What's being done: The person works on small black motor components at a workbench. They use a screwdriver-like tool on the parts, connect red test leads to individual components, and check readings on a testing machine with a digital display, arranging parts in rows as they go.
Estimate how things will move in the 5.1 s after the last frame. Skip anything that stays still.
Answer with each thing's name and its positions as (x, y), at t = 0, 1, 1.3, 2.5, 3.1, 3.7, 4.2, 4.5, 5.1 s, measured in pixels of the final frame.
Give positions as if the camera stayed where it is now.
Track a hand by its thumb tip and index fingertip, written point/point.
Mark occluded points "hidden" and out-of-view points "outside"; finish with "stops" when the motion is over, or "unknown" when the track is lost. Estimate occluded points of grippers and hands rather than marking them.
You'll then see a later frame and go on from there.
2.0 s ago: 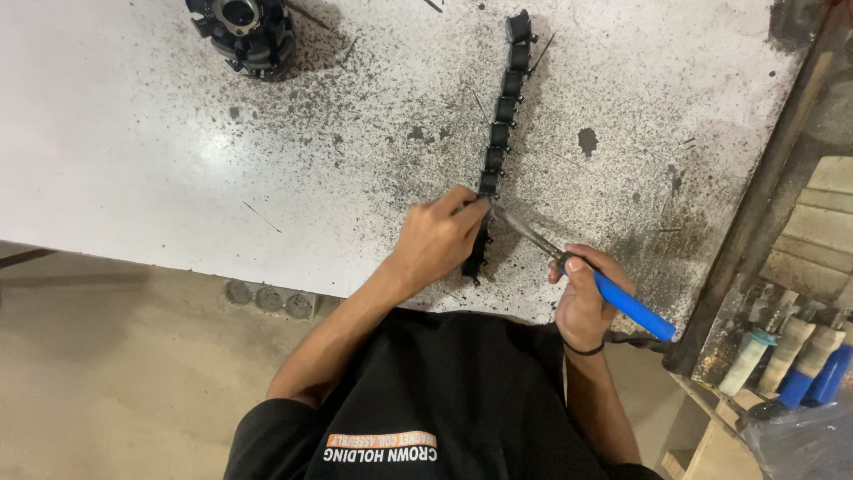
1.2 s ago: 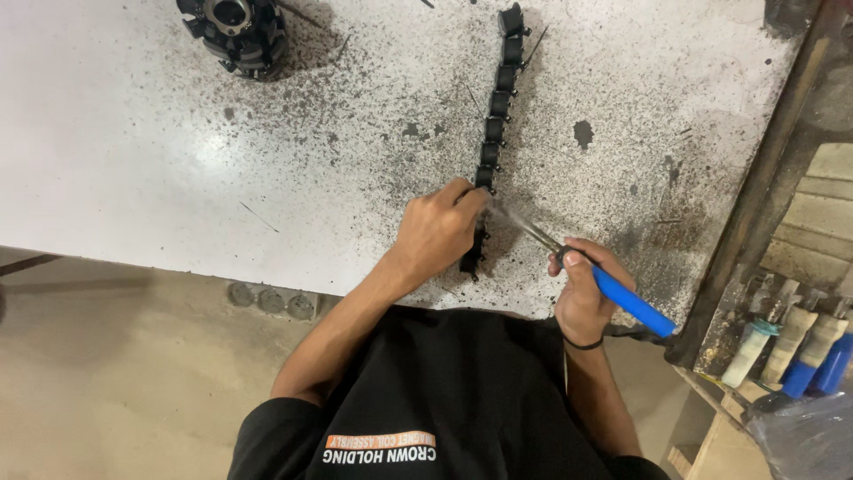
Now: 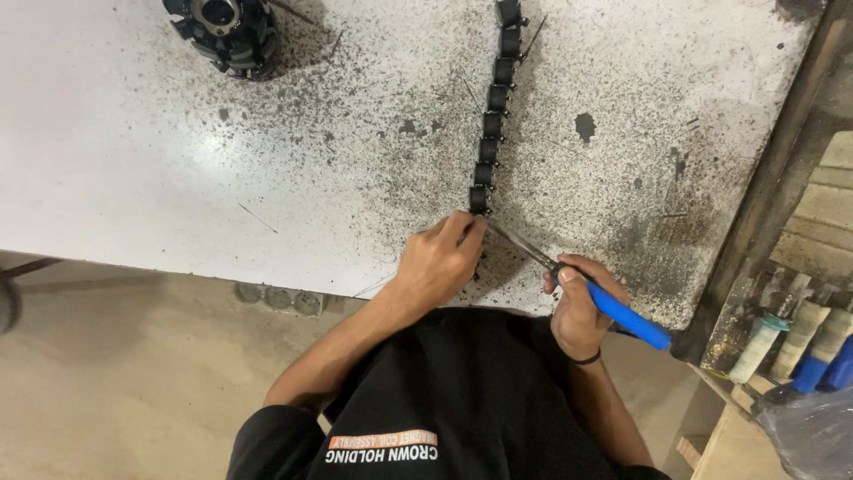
blue-handled soldering iron: (586, 288) (583, 296) (589, 296) (588, 318) (579, 321) (571, 321) (568, 324) (571, 326) (577, 321)
thin silver solder wire: (373, 285) hidden hidden (473, 244) hidden hidden hidden hidden hidden
left hand: (473, 235)/(477, 218) (469, 236)/(478, 217) (463, 239)/(474, 223) (458, 256)/(468, 240) (457, 266)/(470, 247) (460, 268)/(472, 245) (449, 262)/(470, 243) (462, 260)/(473, 242) (464, 252)/(471, 244)
right hand: (567, 274)/(562, 261) (563, 283)/(563, 269) (574, 283)/(573, 268) (569, 303)/(569, 287) (565, 307)/(561, 291) (556, 309)/(555, 294) (549, 309)/(550, 293) (555, 309)/(554, 294) (561, 305)/(559, 290)

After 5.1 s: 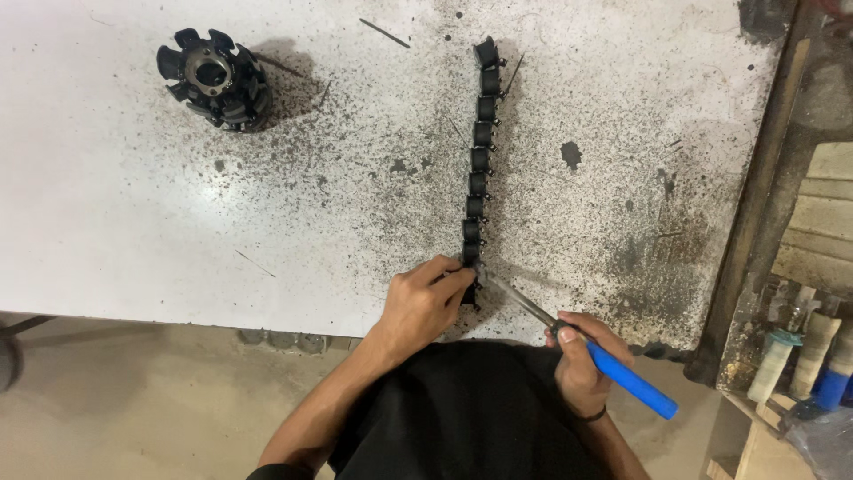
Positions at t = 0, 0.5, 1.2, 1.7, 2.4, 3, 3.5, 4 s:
blue-handled soldering iron: (585, 347) (603, 352) (584, 354) (580, 363) (590, 365) (662, 372) (773, 406) outside
thin silver solder wire: hidden (465, 287) hidden hidden hidden (436, 319) hidden hidden
left hand: (463, 282)/(470, 274) (454, 296)/(458, 285) (463, 311)/(470, 295) (462, 309)/(468, 295) (462, 311)/(466, 297) (396, 312)/(415, 308) unknown
right hand: (567, 330)/(563, 315) (587, 338)/(584, 322) (565, 339)/(559, 326) (562, 350)/(558, 333) (570, 352)/(566, 336) (641, 358)/(633, 345) unknown

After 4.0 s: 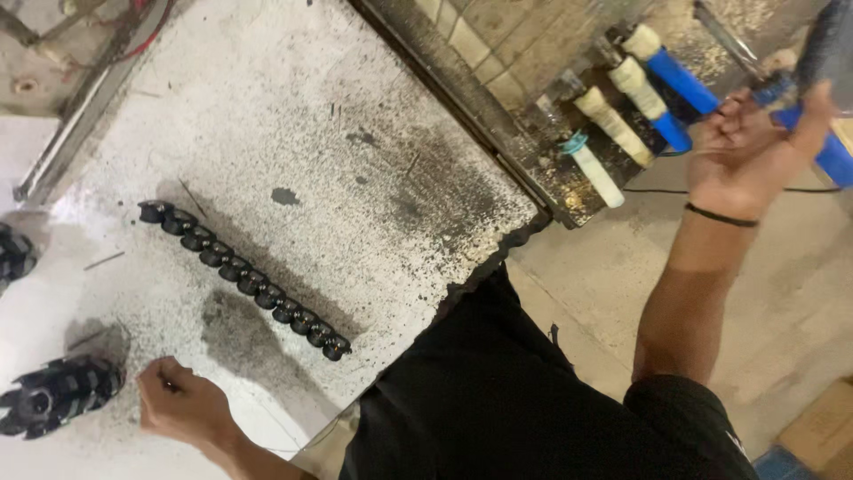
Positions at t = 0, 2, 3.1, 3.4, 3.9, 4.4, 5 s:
blue-handled soldering iron: (780, 107) (694, 65) (694, 65) (694, 65) (694, 65) hidden hidden
red test leads with probes: hidden (415, 139) (423, 217) (424, 205) (441, 189) (464, 258) (453, 240)
left hand: (163, 370)/(174, 362) (345, 315)/(349, 311) (494, 291)/(496, 288) (498, 292)/(502, 289) (508, 290)/(515, 283) (529, 302)/(538, 288) (533, 292)/(538, 286)
right hand: (823, 99)/(766, 94) (470, 175)/(456, 145) (404, 218)/(388, 208) (391, 220)/(379, 205) (398, 206)/(393, 190) (400, 294)/(396, 285) (396, 282)/(387, 273)

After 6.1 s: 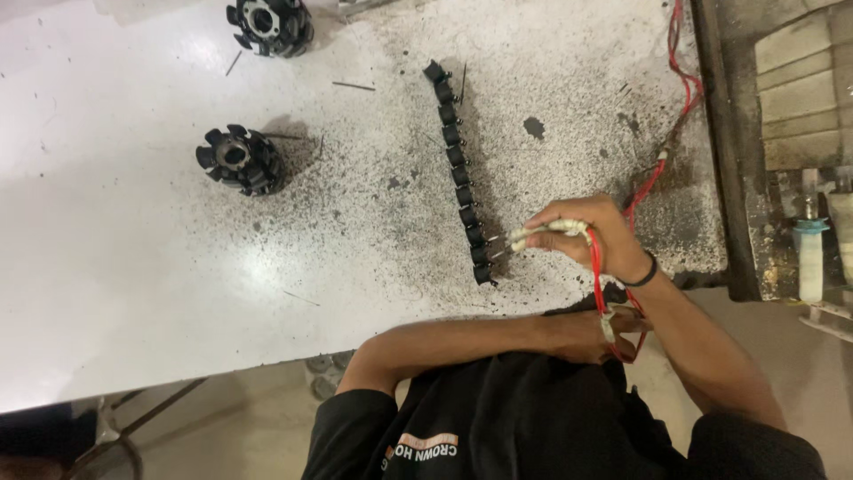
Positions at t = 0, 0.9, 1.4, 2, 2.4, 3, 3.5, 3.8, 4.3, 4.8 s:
red test leads with probes: (594, 251) (573, 213) (585, 207) (573, 190) (564, 177) (553, 157) (550, 140) (563, 116) (549, 109) (547, 81)
left hand: (611, 364)/(628, 361) (615, 363)/(632, 361) (614, 359)/(637, 356) (625, 356)/(632, 349) (628, 356)/(636, 349) (623, 356)/(633, 350) (621, 352)/(635, 352) (616, 347)/(636, 346) (622, 338)/(639, 335) (632, 327)/(640, 322)
right hand: (531, 244)/(526, 227) (515, 211)/(512, 198) (521, 203)/(517, 186) (515, 184)/(511, 169) (506, 173)/(503, 157) (500, 151)/(498, 135) (493, 129)/(491, 118) (499, 113)/(497, 100) (493, 96)/(490, 85) (480, 78)/(478, 68)

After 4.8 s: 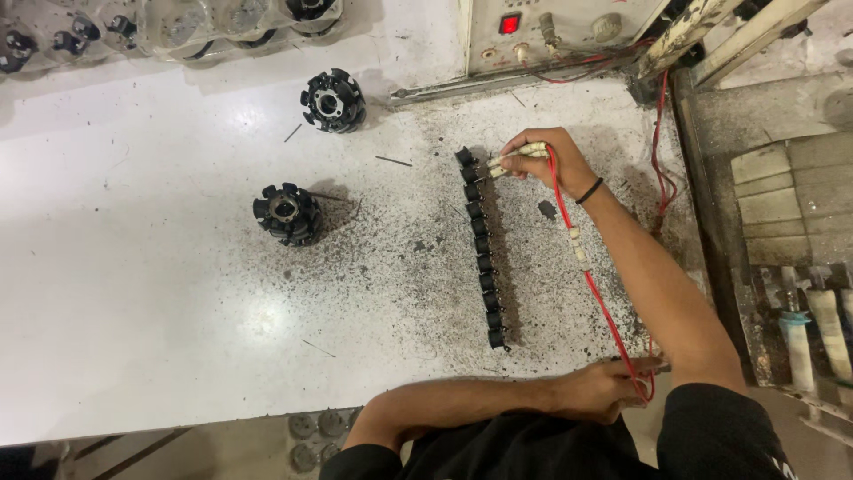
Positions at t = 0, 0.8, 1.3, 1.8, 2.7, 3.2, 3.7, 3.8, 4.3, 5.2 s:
red test leads with probes: (554, 171) (546, 149) (605, 179) outside (683, 128) stops
set of small black coils: (481, 245) (481, 245) (481, 245) (481, 245) (481, 245) (505, 254) (503, 253) (501, 250) (493, 241) (470, 184)
thin silver solder wire: hidden hidden hidden hidden (378, 349) (383, 316) (377, 318) (378, 316) (332, 406) (332, 406)
left hand: (634, 407)/(642, 402) (639, 392)/(644, 384) (619, 394)/(624, 389) (617, 366)/(627, 369) (355, 359)/(334, 368) (369, 351)/(380, 347) (373, 345)/(366, 338) (374, 348)/(348, 357) (537, 330)/(517, 266) (493, 218)/(473, 163)
right hand: (498, 163)/(496, 154) (491, 142)/(490, 136) (623, 171)/(632, 171) outside (435, 231)/(430, 233) (506, 184)/(491, 173) (519, 208)/(491, 190) (514, 199)/(494, 184) (502, 180)/(513, 164) (481, 226)/(466, 146)

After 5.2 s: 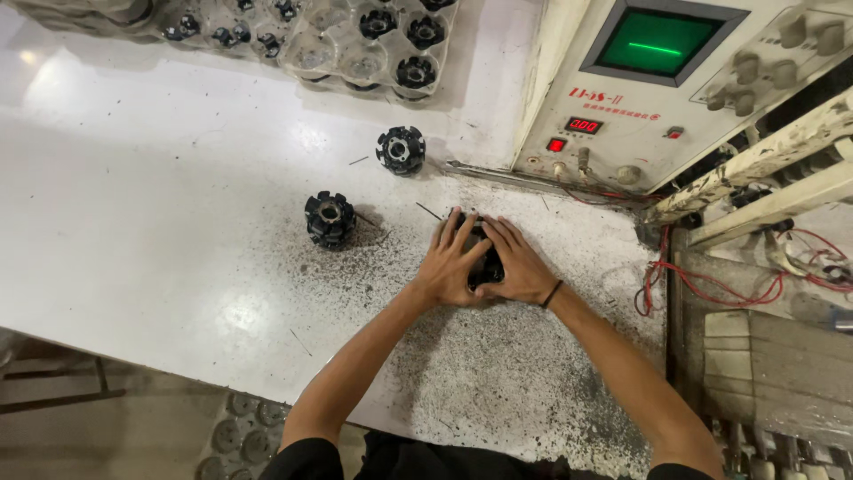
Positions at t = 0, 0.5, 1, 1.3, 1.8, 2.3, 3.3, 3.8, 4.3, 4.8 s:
set of small black coils: (480, 253) (480, 251) (495, 240) (491, 224) (472, 131) (466, 182) (484, 118) (490, 107) stops
stack of black stator cores: (401, 151) (401, 151) (401, 151) (401, 151) (401, 151) (401, 151) (401, 151) (391, 167) (441, 240) (456, 223)
left hand: (488, 293)/(488, 240) (480, 277)/(490, 228) (493, 241)/(496, 219) (477, 209)/(462, 194) (479, 230)/(474, 198) (435, 177)/(425, 160) (447, 186)/(438, 181) (466, 206)/(456, 192) (424, 259)/(424, 243) (357, 219)/(334, 200)
right hand: (476, 296)/(487, 225) (477, 282)/(488, 242) (501, 257)/(503, 232) (494, 234)/(500, 210) (457, 117)/(475, 108) (439, 243)/(438, 214) (455, 139)/(474, 107) (382, 184)/(379, 141) (435, 262)/(433, 214) (513, 302)/(497, 296)

